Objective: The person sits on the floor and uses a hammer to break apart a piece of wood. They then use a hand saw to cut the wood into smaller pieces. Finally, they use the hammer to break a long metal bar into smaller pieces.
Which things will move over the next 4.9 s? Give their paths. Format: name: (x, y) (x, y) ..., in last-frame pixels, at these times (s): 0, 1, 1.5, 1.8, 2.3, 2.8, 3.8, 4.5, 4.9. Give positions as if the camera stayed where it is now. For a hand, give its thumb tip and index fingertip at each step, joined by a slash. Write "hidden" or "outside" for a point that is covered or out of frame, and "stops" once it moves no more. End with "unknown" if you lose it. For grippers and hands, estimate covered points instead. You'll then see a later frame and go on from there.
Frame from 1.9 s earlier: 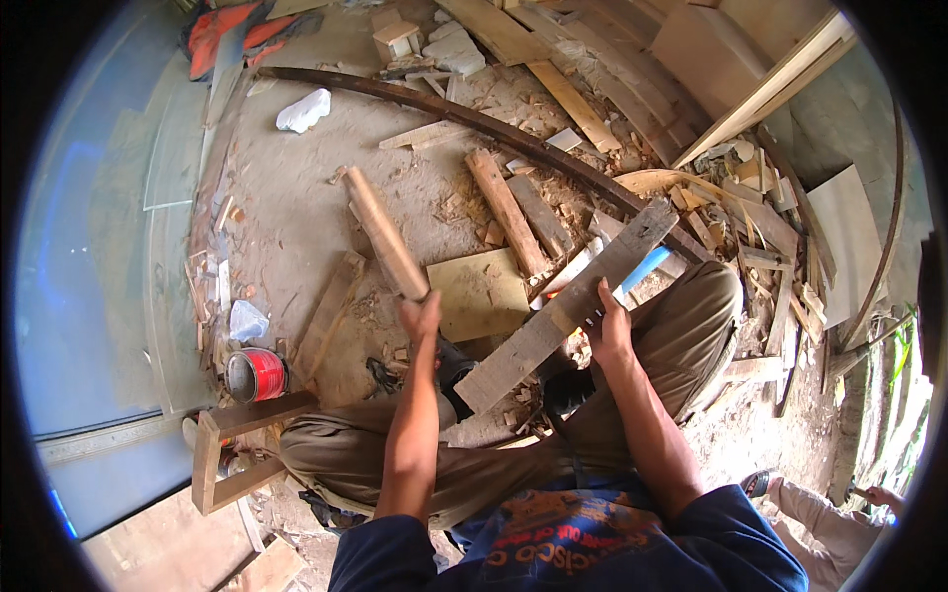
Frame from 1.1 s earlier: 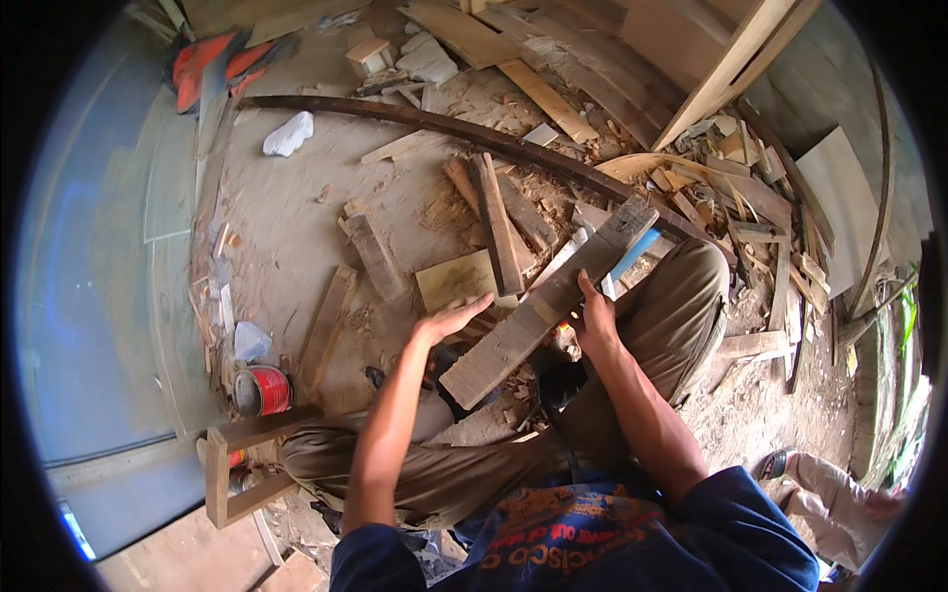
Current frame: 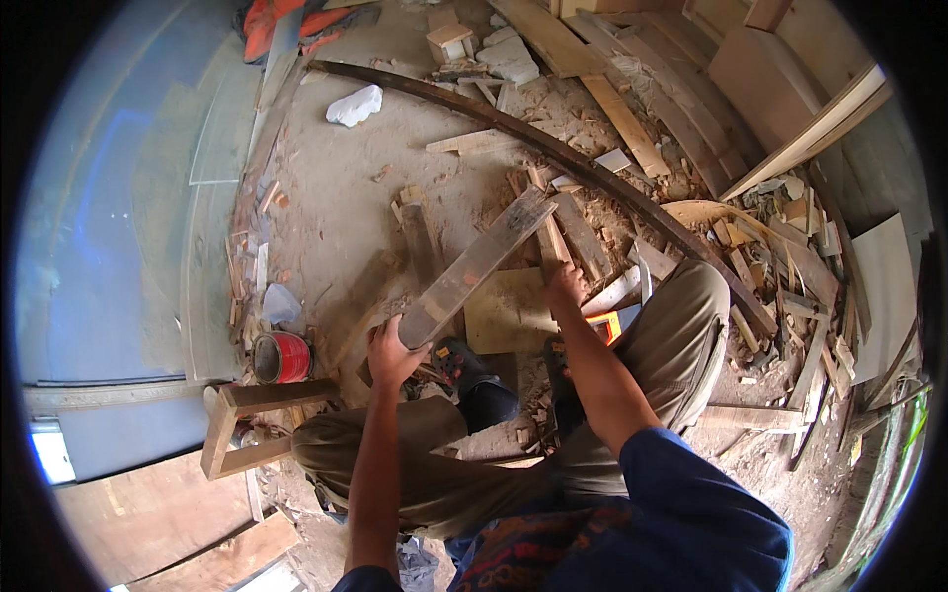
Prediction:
short brown wooden block: (545, 229) (543, 225) (579, 242) stops
weathered grey flat plank: (477, 266) (528, 228) stops
machete with wooden handle: hidden (646, 306) (646, 306) (646, 306) (643, 325) (636, 313) (700, 379) (698, 374) (696, 370)
long dark wooden beam: (555, 151) (555, 151) (555, 151) (555, 151) (555, 151) (555, 151) (555, 151) (555, 151) (594, 195)
left hand: (429, 344)/(402, 312) (448, 337)/(437, 317) (424, 316)/(416, 281) (470, 396)/(475, 326) (580, 414)/(606, 380) (595, 337)/(622, 311) (596, 301)/(608, 265) (552, 216)/(551, 185) (611, 275)/(610, 261)
right hand: (540, 288)/(570, 265) (556, 280)/(577, 255) (688, 143)/(658, 165) (709, 298)/(697, 304) (644, 359)/(644, 368) (619, 365)/(640, 351) (660, 386)/(676, 384) (695, 271)/(713, 256) (700, 278)/(717, 262)

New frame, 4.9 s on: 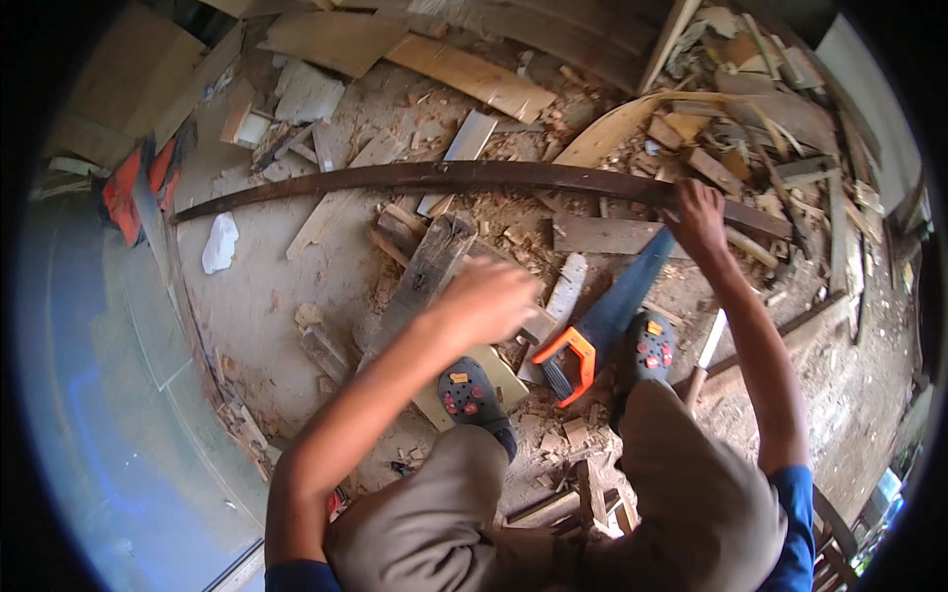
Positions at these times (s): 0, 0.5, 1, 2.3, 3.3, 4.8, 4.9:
weathered grey flat plank: (415, 293) (415, 293) (415, 293) (381, 327) (382, 316) (435, 270) (449, 259)
machete with wooden handle: (705, 355) (705, 355) (720, 322) (519, 202) (613, 165) (618, 145) (618, 145)
long dark wooden beam: (489, 173) (489, 176) (492, 175) (492, 175) (492, 175) (532, 189) (552, 195)
left hand: (533, 317)/(526, 293) (531, 325)/(531, 311) (515, 324)/(519, 307) (439, 261)/(421, 245) (438, 261)/(419, 246) (418, 266)/(404, 252) (417, 265)/(402, 252)
right hand: (666, 210)/(679, 179) (679, 224)/(690, 192) (686, 348)/(713, 333) (589, 263)/(563, 224) (635, 224)/(636, 191) (640, 217)/(637, 178) (631, 230)/(636, 187)

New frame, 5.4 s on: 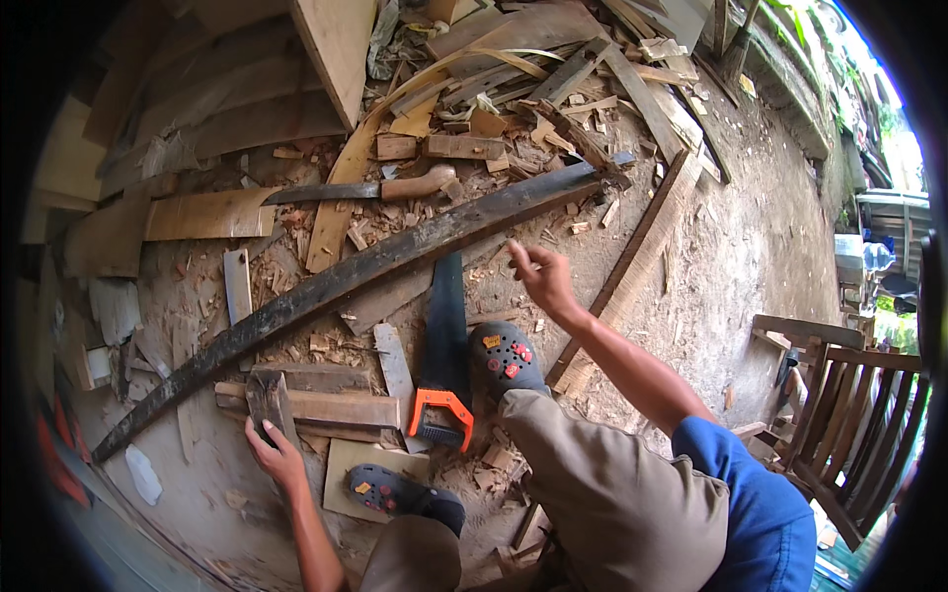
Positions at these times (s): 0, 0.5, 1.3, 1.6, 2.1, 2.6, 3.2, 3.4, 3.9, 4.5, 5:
weathered grey flat plank: (274, 422) (288, 442) stops
long dark wooden beam: (363, 269) (367, 264) (395, 241) (387, 244) (392, 261) (401, 256) (400, 257) (402, 258) (408, 256) (407, 262) (401, 267)
claw hammer with wooden handle: (563, 197) (563, 197) (563, 197) (577, 226) (614, 243) (609, 199) (615, 191) (641, 206) (543, 252) stops
small wood splinter: hidden hidden hidden hidden (598, 168) (598, 168) (598, 168) (598, 168) (598, 168) (638, 242) (638, 267)
left hand: (266, 420)/(250, 412) (392, 317)/(386, 255) (420, 259)/(395, 211) (431, 255)/(398, 219) (436, 266)/(403, 230) (436, 265)/(403, 229) (436, 263)/(405, 229) (437, 263)/(406, 229) (431, 264)/(402, 230) (437, 268)/(398, 236) (440, 270)/(399, 238)
right hand: (510, 256)/(510, 253) (557, 215)/(558, 200) (565, 236)/(557, 206) (574, 239)/(566, 215) (639, 220)/(629, 222) (640, 182)/(623, 186) (637, 177)/(629, 173) (656, 191)/(646, 190) (578, 207)/(629, 153) (605, 222)/(623, 230) (608, 256)/(617, 246)

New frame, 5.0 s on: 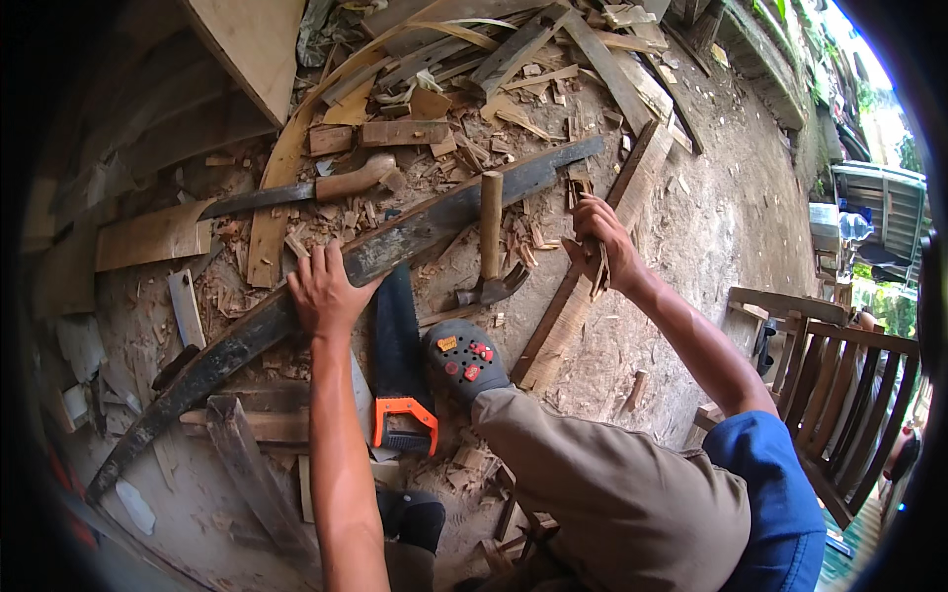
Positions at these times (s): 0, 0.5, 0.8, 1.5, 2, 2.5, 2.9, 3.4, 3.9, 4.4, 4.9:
long dark wooden beam: (344, 271) (344, 251) (342, 253) (342, 257) (348, 277) stops
claw hammer with wooden handle: (490, 244) (490, 234) (524, 278) (623, 126) (640, 113) (645, 64) (654, 33) (632, 45) (636, 87) (615, 108) (654, 164)
left hand: (383, 272)/(335, 242) (379, 254)/(329, 229) (377, 257)/(327, 234) (375, 261)/(331, 238) (384, 282)/(338, 261) stops
right hand: (565, 243)/(575, 233) (495, 271)/(475, 259) (529, 287)/(529, 275) (623, 148)/(623, 150) (623, 150)/(618, 159) (622, 109)/(623, 134) (648, 54)/(643, 82) (637, 68)/(642, 101) (644, 108)/(640, 125) (624, 126)/(638, 162) (656, 184)/(662, 218)

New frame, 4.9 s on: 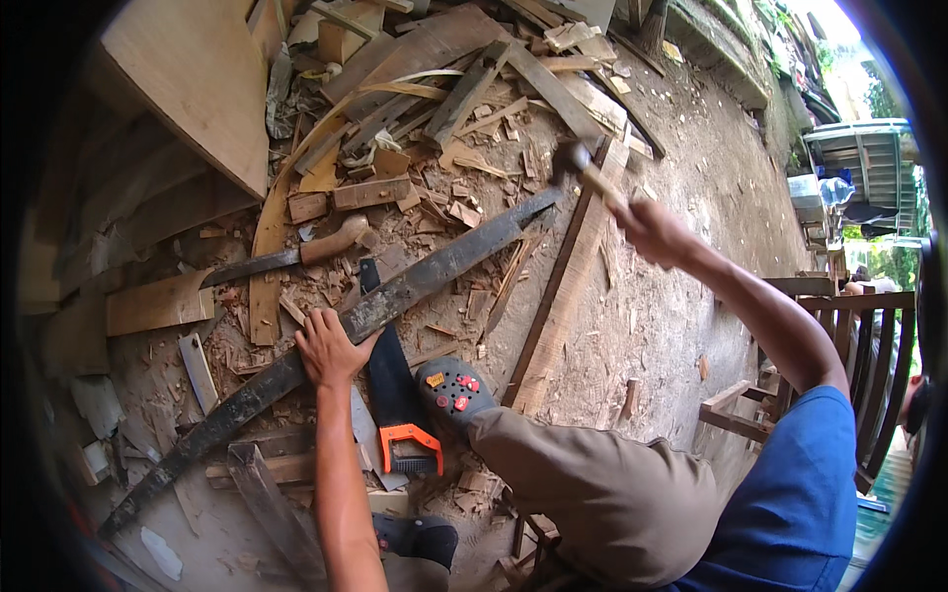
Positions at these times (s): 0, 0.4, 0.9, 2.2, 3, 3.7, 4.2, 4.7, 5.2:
long dark wooden beam: (341, 330) (350, 328) (343, 329) (353, 321) (365, 321) (381, 317) (384, 326) stops
claw hammer with wooden handle: (603, 186) (589, 246) (602, 255) (588, 320) (557, 264) (597, 299) (594, 277) (626, 283) (620, 283)
long light brown plank: (567, 281) (567, 281) (567, 281) (567, 281) (522, 231) stops
splintered wood strip: (512, 275) (512, 275) (507, 281) (516, 282) (557, 274) (573, 264) (562, 288) stops
left hand: (377, 330)/(331, 316) (380, 331)/(336, 315) (380, 335)/(334, 317) (343, 351)/(318, 316) (340, 357)/(316, 325) (391, 342)/(350, 321) (398, 349)/(353, 321) (399, 350)/(354, 321) (403, 349)/(361, 322)
right hand: (608, 205)/(620, 235) (590, 256)/(607, 272) (601, 270)/(618, 281) (581, 333)/(575, 348) (546, 256)/(542, 259) (581, 318)/(580, 321) (581, 298)/(587, 305) (612, 301)/(601, 306) (609, 303)/(606, 314)

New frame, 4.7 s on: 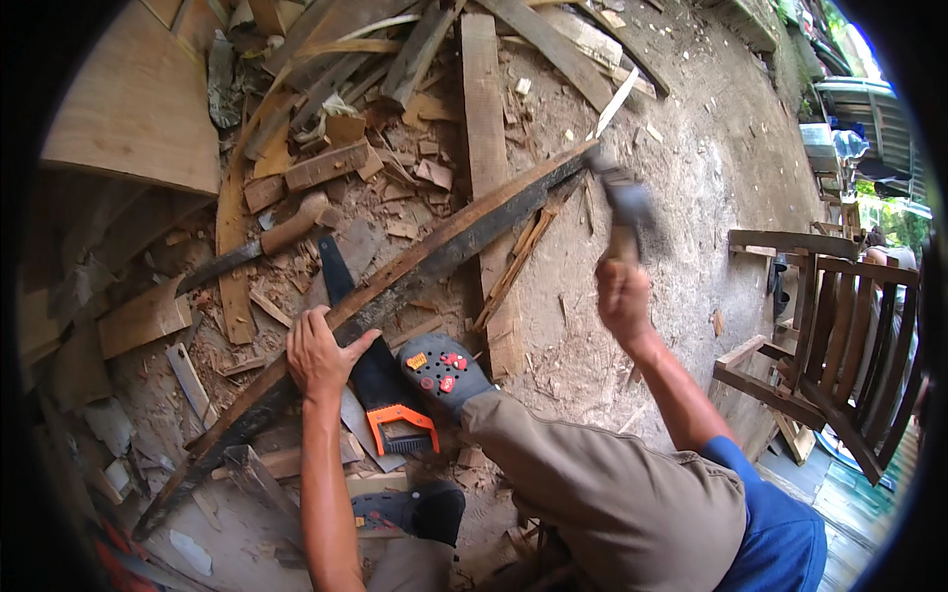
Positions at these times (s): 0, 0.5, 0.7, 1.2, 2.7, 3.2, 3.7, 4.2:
long dark wooden beam: (358, 311) (355, 315) (348, 323) (349, 326) (350, 323) (345, 326) (350, 329) (357, 330)
claw hammer with wooden handle: (624, 240) (617, 240) (639, 220) (627, 240) (626, 143) (653, 313) (624, 254) (625, 257)
splintered wood strip: (514, 266) (514, 266) (514, 266) (514, 266) (514, 266) (514, 266) (548, 283) (567, 288)
right hand: (608, 262)/(596, 267) (605, 265)/(603, 275) (633, 245)/(624, 264) (618, 261)/(617, 275) (638, 180)/(629, 215) (661, 318)/(669, 351) (629, 272)/(638, 291) (619, 275)/(625, 294)

